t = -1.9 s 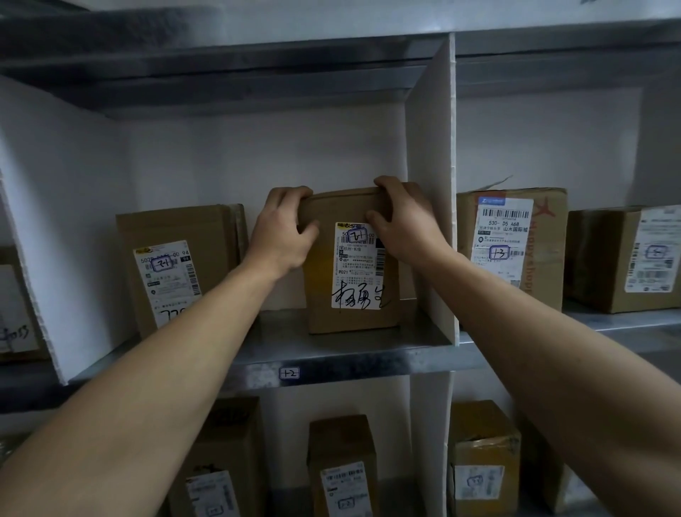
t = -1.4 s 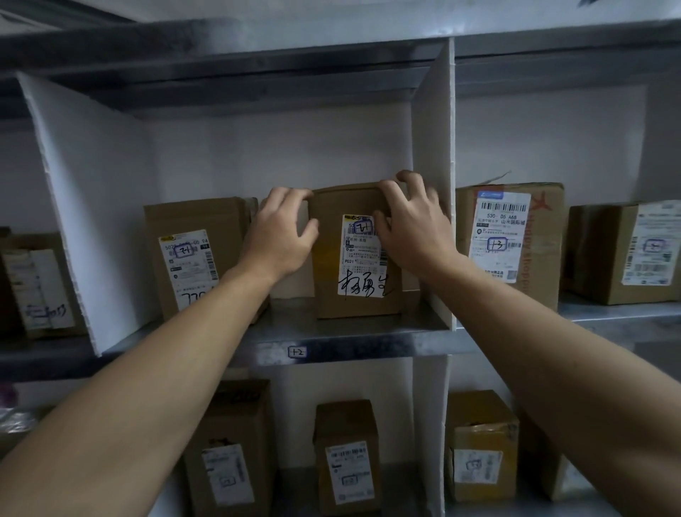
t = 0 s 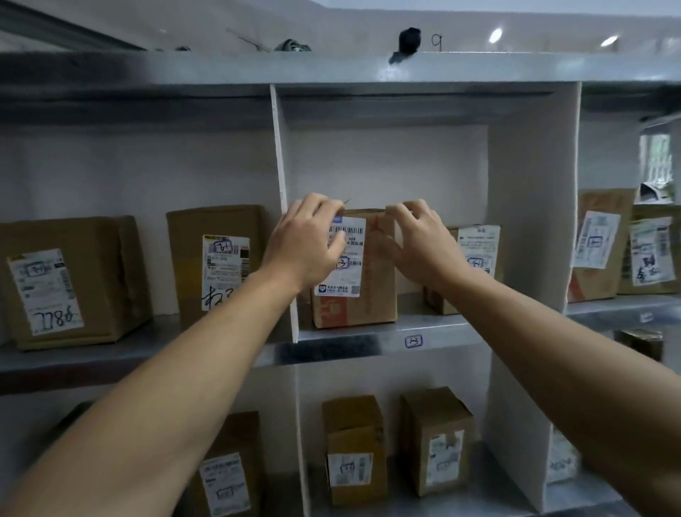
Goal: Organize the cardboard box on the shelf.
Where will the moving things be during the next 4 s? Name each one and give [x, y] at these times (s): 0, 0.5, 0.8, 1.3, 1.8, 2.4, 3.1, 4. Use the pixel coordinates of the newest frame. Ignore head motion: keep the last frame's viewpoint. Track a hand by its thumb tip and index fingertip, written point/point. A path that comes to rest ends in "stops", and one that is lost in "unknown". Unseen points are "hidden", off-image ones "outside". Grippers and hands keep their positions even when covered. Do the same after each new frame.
box with red print and blue-cornered label: [354, 268] [354, 267] [348, 267] [344, 268] [336, 265] stops
left hand: [343, 229]/[342, 208] [339, 226]/[334, 197] [334, 226]/[331, 204] [335, 228]/[330, 203] [353, 216]/[349, 187] [446, 240]/[440, 216] [455, 242]/[448, 225] [455, 248]/[446, 225]
right hand: [380, 232]/[388, 212] [375, 229]/[374, 204] [372, 229]/[371, 202] [370, 231]/[368, 207] [390, 226]/[392, 203] [499, 244]/[501, 221] [486, 245]/[483, 224] [490, 244]/[490, 218]

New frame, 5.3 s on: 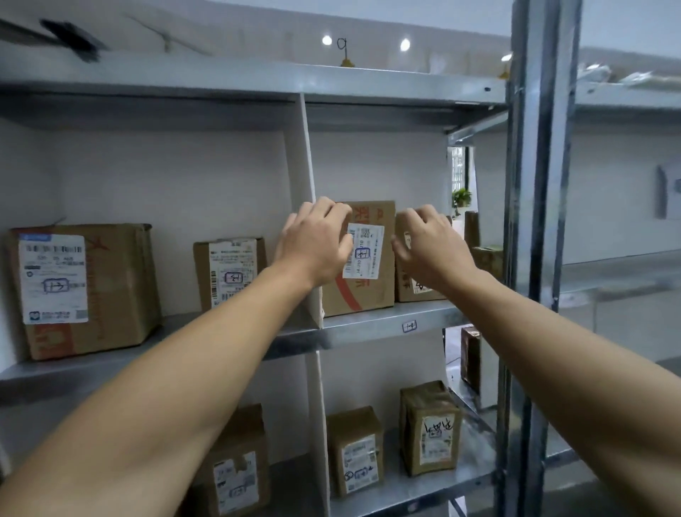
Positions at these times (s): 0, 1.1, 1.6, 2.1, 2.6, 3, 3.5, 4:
box with black print and handwritten label: [417, 261] [417, 261] [417, 261] [417, 261] [431, 258] [451, 257] stops
left hand: [350, 230]/[348, 211] [353, 211]/[346, 200] [358, 212]/[348, 201] [417, 207]/[412, 189] [433, 215]/[431, 197] [445, 224]/[443, 205] [432, 227]/[429, 210] [437, 230]/[435, 210]
right hand: [393, 234]/[400, 218] [376, 218]/[375, 199] [378, 220]/[376, 198] [434, 221]/[436, 201] [448, 232]/[446, 212] [462, 231]/[459, 211] [457, 233]/[457, 210] [456, 233]/[461, 210]

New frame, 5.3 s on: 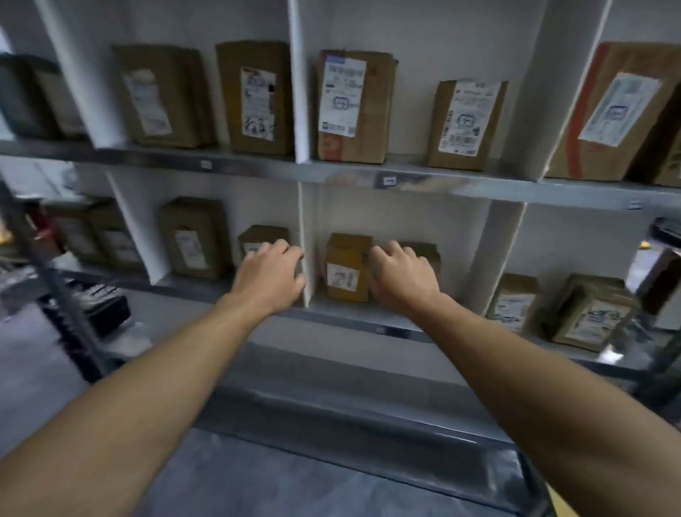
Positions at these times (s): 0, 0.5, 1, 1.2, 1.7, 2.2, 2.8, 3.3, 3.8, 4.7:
brown box with clear tape on top: [72, 229] [72, 229] [72, 229] [72, 229] [72, 229] [76, 220] [86, 223] stops
left hand: [304, 271]/[301, 252] [139, 270]/[134, 254] [50, 261]/[45, 249] [22, 255]/[18, 244] [2, 236]/[7, 225] [41, 211]/[46, 205] [58, 214]/[66, 205] [81, 209]/[94, 198] [104, 213]/[116, 210] [98, 211]/[110, 206]
right hand: [371, 268]/[377, 259] [190, 259]/[197, 251] [105, 252]/[110, 245] [70, 246]/[76, 240] [45, 229]/[57, 223] [65, 210]/[76, 202] [79, 212]/[88, 203] [103, 214]/[117, 204] [126, 222]/[138, 214] [117, 217]/[130, 210]

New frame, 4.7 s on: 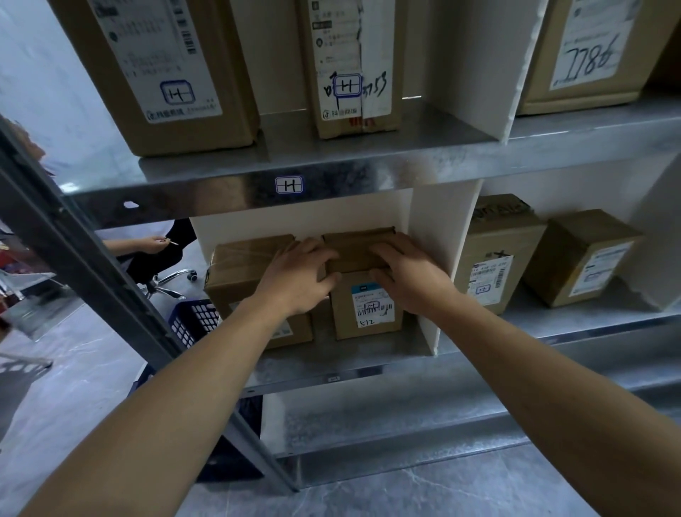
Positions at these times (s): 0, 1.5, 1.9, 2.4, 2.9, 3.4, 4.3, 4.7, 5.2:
box with black lettering on top: [498, 254] [498, 254] [491, 257] [473, 257] [477, 258] [470, 258] stops
left hand: [341, 273]/[338, 254] [554, 277]/[540, 252] [515, 245]/[502, 220] [479, 235]/[468, 218] [484, 244]/[473, 227] [570, 226]/[552, 207] [603, 250]/[585, 232] [596, 252]/[583, 236] [601, 249]/[590, 236]
right hand: [374, 272]/[375, 251] [608, 290]/[596, 265] [554, 249]/[546, 222] [517, 236]/[506, 211] [524, 239]/[511, 212] [596, 231]/[577, 214] [621, 249]/[607, 226] [620, 248]/[606, 226] [626, 249]/[615, 230]

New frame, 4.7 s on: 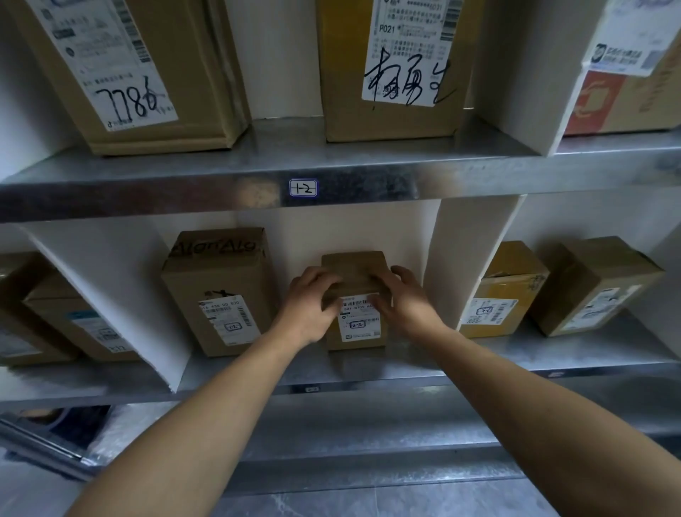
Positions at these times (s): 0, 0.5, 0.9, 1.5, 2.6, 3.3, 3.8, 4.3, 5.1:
small yellow-taped box: [503, 289] [503, 289] [503, 289] [503, 289] [503, 289] [500, 288] [494, 289] [484, 287] [484, 287]
left hand: [340, 299]/[339, 279] [348, 296]/[348, 280] [350, 296]/[349, 281] [341, 300]/[338, 274] [545, 336]/[539, 302] [489, 280]/[480, 263] [490, 285]/[484, 269] [520, 280]/[509, 252] [608, 283]/[594, 259]
right hand: [374, 296]/[374, 271] [383, 299]/[384, 275] [385, 295]/[384, 273] [391, 302]/[393, 280] [602, 330]/[599, 307] [527, 268]/[508, 250] [526, 277]/[506, 260] [566, 275]/[551, 256] [635, 284]/[620, 255]

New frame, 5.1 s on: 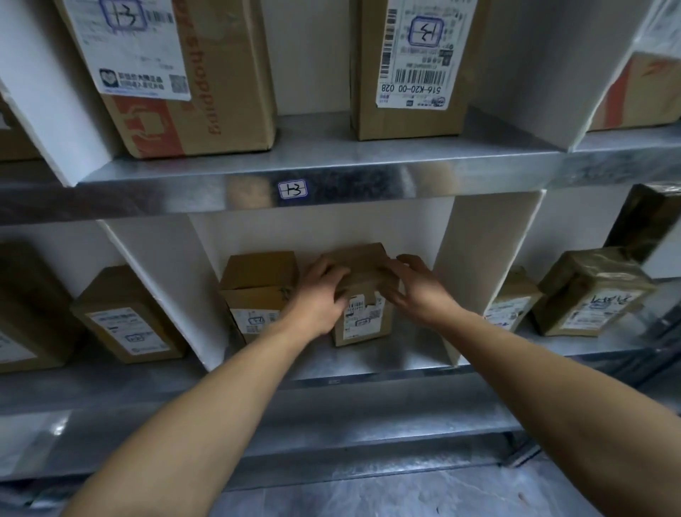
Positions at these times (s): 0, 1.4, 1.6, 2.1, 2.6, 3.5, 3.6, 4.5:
small box with torn label: [361, 294] [384, 289] stops
left hand: [350, 292]/[347, 268] [374, 295]/[373, 270] [395, 319]/[394, 291] [516, 349]/[518, 318] [536, 319]/[525, 286] [513, 296]/[501, 270] [520, 290]/[509, 266] [605, 283]/[601, 272]
right hand: [383, 292]/[381, 263] [421, 317]/[423, 291] [446, 340]/[447, 314] [555, 342]/[559, 316] [542, 307]/[537, 280] [540, 294]/[533, 277] [558, 284]/[552, 270] [641, 287]/[632, 269]

